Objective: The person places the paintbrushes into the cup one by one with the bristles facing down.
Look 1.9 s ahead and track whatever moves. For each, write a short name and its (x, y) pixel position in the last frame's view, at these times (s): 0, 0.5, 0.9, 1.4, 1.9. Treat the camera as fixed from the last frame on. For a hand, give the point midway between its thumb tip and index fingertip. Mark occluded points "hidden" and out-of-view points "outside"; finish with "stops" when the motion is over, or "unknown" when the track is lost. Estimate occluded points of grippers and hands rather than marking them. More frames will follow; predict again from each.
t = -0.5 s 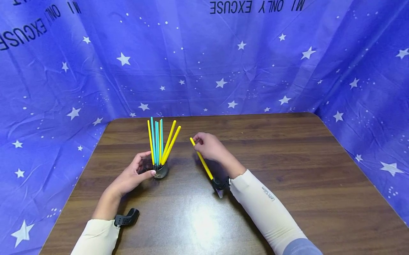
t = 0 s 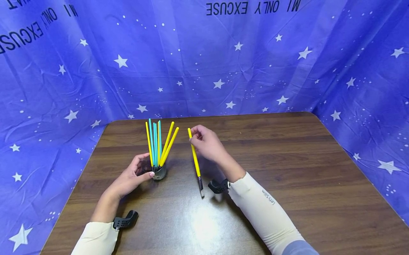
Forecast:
yellow paintbrush: (196, 162) (191, 157) (188, 151) (181, 139) (171, 145)
right hand: (190, 137) (190, 131) (191, 125) (194, 115) (181, 124)

